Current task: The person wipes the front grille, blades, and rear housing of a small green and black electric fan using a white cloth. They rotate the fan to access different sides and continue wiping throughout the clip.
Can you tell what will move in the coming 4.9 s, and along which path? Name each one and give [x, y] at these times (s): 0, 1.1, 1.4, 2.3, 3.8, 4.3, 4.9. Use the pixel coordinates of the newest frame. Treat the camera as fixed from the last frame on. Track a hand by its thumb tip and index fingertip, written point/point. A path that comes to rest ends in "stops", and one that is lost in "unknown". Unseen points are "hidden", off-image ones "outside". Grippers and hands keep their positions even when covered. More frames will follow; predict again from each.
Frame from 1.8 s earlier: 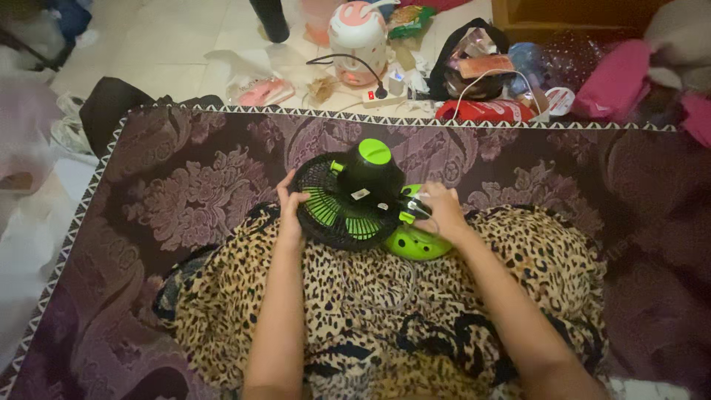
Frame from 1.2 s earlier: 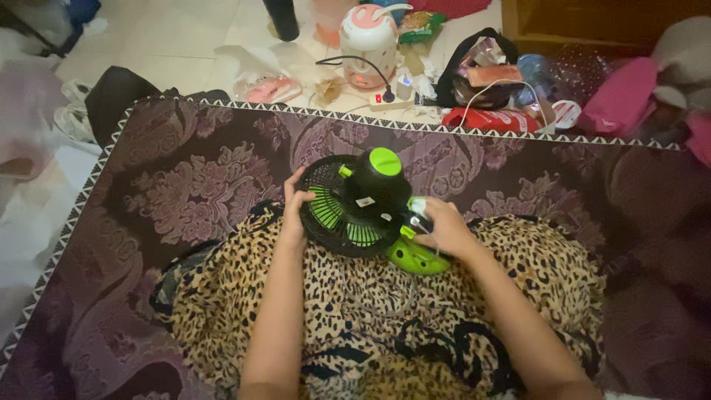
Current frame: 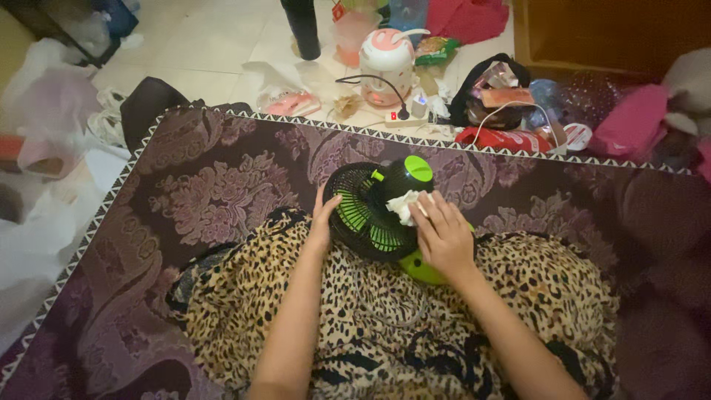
small green and black electric fan: [382, 211] [397, 217] [405, 216] [438, 234] [429, 259] [434, 274] [436, 271]
white cloth: [403, 206] [463, 178] [464, 185] [466, 204] [410, 270] [381, 318] [373, 282]
left hand: [336, 196]/[330, 179] [363, 219]/[340, 179] [380, 232]/[355, 173] [399, 271]/[410, 198] [360, 269]/[359, 239] [365, 272]/[375, 262] [347, 294]/[366, 264]
right hand: [418, 225]/[410, 201] [468, 186]/[459, 184] [450, 207]/[434, 210] [465, 211]/[454, 205] [395, 307]/[381, 282] [399, 318]/[377, 298] [389, 285]/[373, 273]

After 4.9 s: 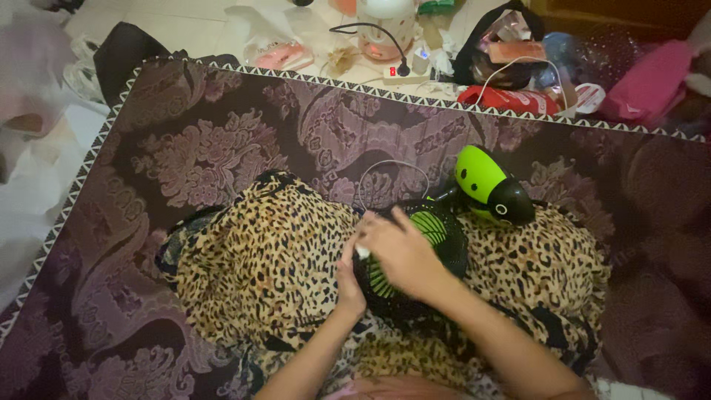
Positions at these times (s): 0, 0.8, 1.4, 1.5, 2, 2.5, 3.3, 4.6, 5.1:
small green and black electric fan: [428, 239] [416, 234] [390, 205] [389, 200] [386, 202] [387, 203] [386, 203] [392, 204] [406, 202]
white cloth: [362, 250] [452, 197] [446, 206] [442, 222] [438, 178] [435, 172] [459, 203] [382, 225] [367, 170]
left hand: [336, 261]/[357, 231] [395, 222]/[373, 195] [358, 166]/[360, 169] [353, 159]/[359, 167] [352, 162]/[359, 172] [352, 162]/[359, 171] [355, 163]/[359, 169] [355, 170]/[360, 173] [331, 156]/[357, 170]
right hand: [379, 253]/[362, 240] [463, 200]/[456, 188] [451, 210]/[444, 187] [455, 213]/[447, 194] [439, 222]/[439, 181] [447, 214]/[439, 178] [472, 205]/[476, 189] [388, 236]/[385, 224] [354, 204]/[348, 193]

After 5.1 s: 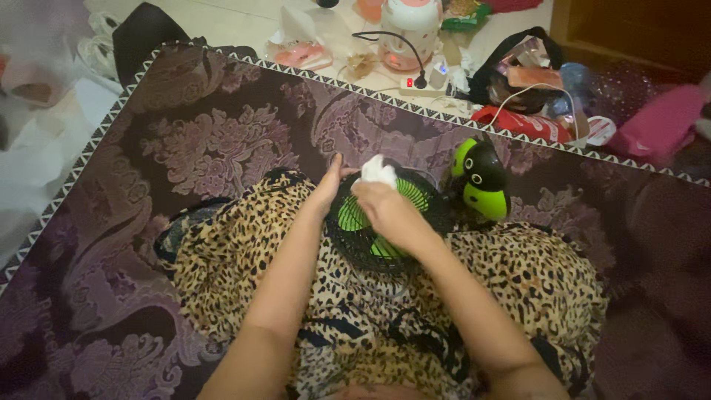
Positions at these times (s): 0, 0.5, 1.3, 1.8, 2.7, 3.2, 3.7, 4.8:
small green and black electric fan: [409, 209] [395, 216] [411, 233] [413, 218] [447, 204] [475, 201] [481, 209] [461, 214]
white cloth: [378, 172] [406, 175] [438, 207] [438, 213] [469, 181] [515, 126] [499, 150] [456, 161]
left hand: [339, 156]/[363, 173] [348, 163]/[363, 176] [398, 276]/[341, 249] [404, 262]/[347, 201] [462, 250]/[425, 158] [483, 270]/[457, 157] [488, 277]/[465, 163] [416, 210]/[442, 148]
right hand: [361, 205]/[356, 193] [407, 183]/[409, 173] [451, 207]/[455, 194] [452, 222]/[452, 213] [489, 192]/[481, 170] [537, 131]/[515, 107] [525, 159]/[498, 144] [492, 174]/[469, 157]

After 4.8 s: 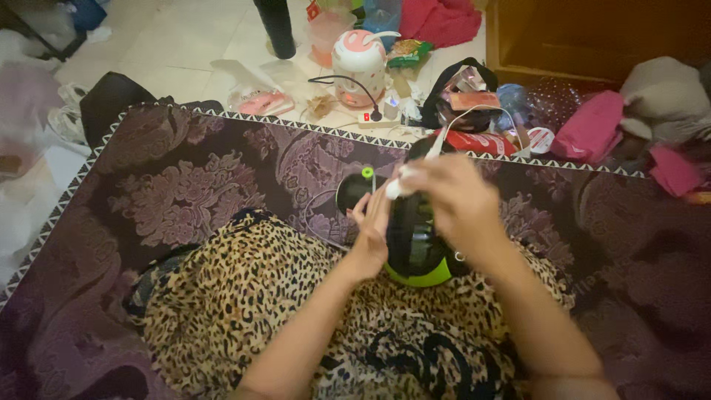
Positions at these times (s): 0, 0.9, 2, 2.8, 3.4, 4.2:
small green and black electric fan: [413, 231] [394, 188] [367, 214] [391, 223] [395, 226] [378, 235]
white cloth: [399, 184] [370, 227] [401, 195] [369, 245] [366, 254] [422, 184]
left hand: [369, 231]/[393, 175] [354, 169]/[362, 148] [353, 240]/[325, 187] [386, 285]/[351, 212] [393, 292]/[353, 216] [354, 282]/[335, 219]
right hand: [432, 192]/[409, 180] [386, 230]/[378, 222] [406, 208]/[409, 202] [391, 273]/[375, 263] [384, 279]/[374, 269] [421, 193]/[423, 186]

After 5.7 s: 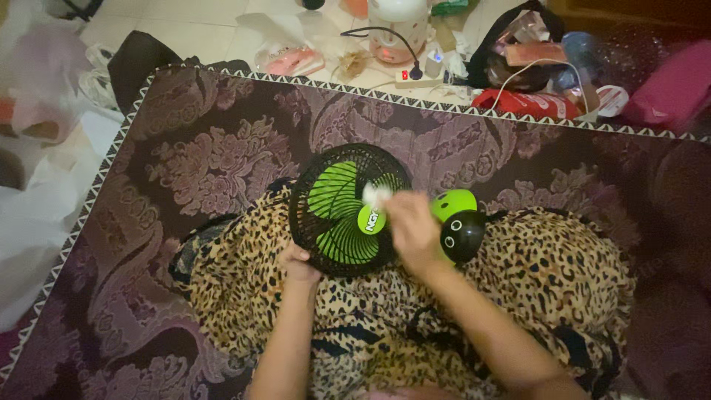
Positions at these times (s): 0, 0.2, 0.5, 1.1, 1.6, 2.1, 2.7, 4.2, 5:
white cloth: [375, 197] [350, 257] [403, 173] [402, 200] [410, 224] [408, 234] [334, 252] [311, 167] [296, 166]
left hand: [301, 254]/[316, 211] [301, 250]/[315, 212] [299, 252]/[310, 215] [298, 242]/[310, 206] [300, 241]/[309, 212] [300, 241]/[311, 209] [299, 238]/[313, 209] [279, 219]/[310, 201] [280, 215]/[307, 196]
right hand: [393, 212]/[387, 203] [376, 254]/[366, 248] [411, 189]/[415, 184] [411, 209]/[411, 201] [409, 230]/[414, 226] [403, 244]/[408, 242] [348, 266]/[349, 260] [318, 174]/[325, 174] [307, 166]/[306, 159]

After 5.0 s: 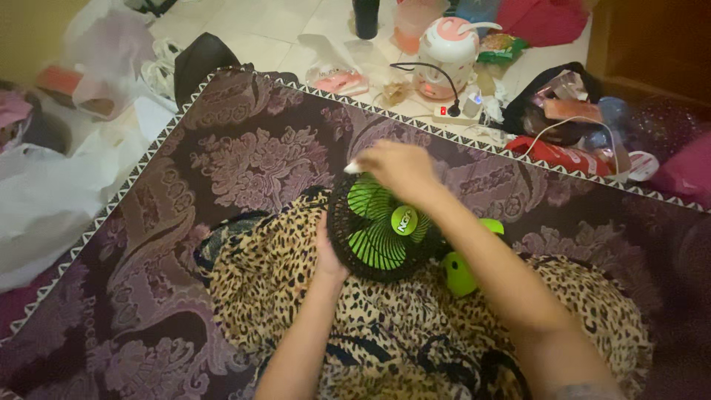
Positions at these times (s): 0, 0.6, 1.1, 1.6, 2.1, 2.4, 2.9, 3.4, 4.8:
white cloth: [352, 168] [410, 155] [402, 150] [396, 162] [395, 168] [349, 225] [441, 178] [423, 213] [469, 227]
left hand: [324, 212]/[352, 199] [321, 216]/[347, 205] [325, 223]/[353, 215] [327, 222]/[351, 215] [328, 223]/[349, 216] [324, 220]/[346, 216] [325, 217]/[349, 205] [325, 215]/[348, 203] [318, 227]/[346, 210]
right hand: [362, 169]/[361, 164] [419, 153]/[418, 147] [408, 167]/[389, 169] [397, 178]/[380, 176] [409, 178]/[396, 164] [364, 263]/[346, 244] [447, 202]/[437, 179] [438, 232]/[426, 217] [480, 233]/[485, 223]

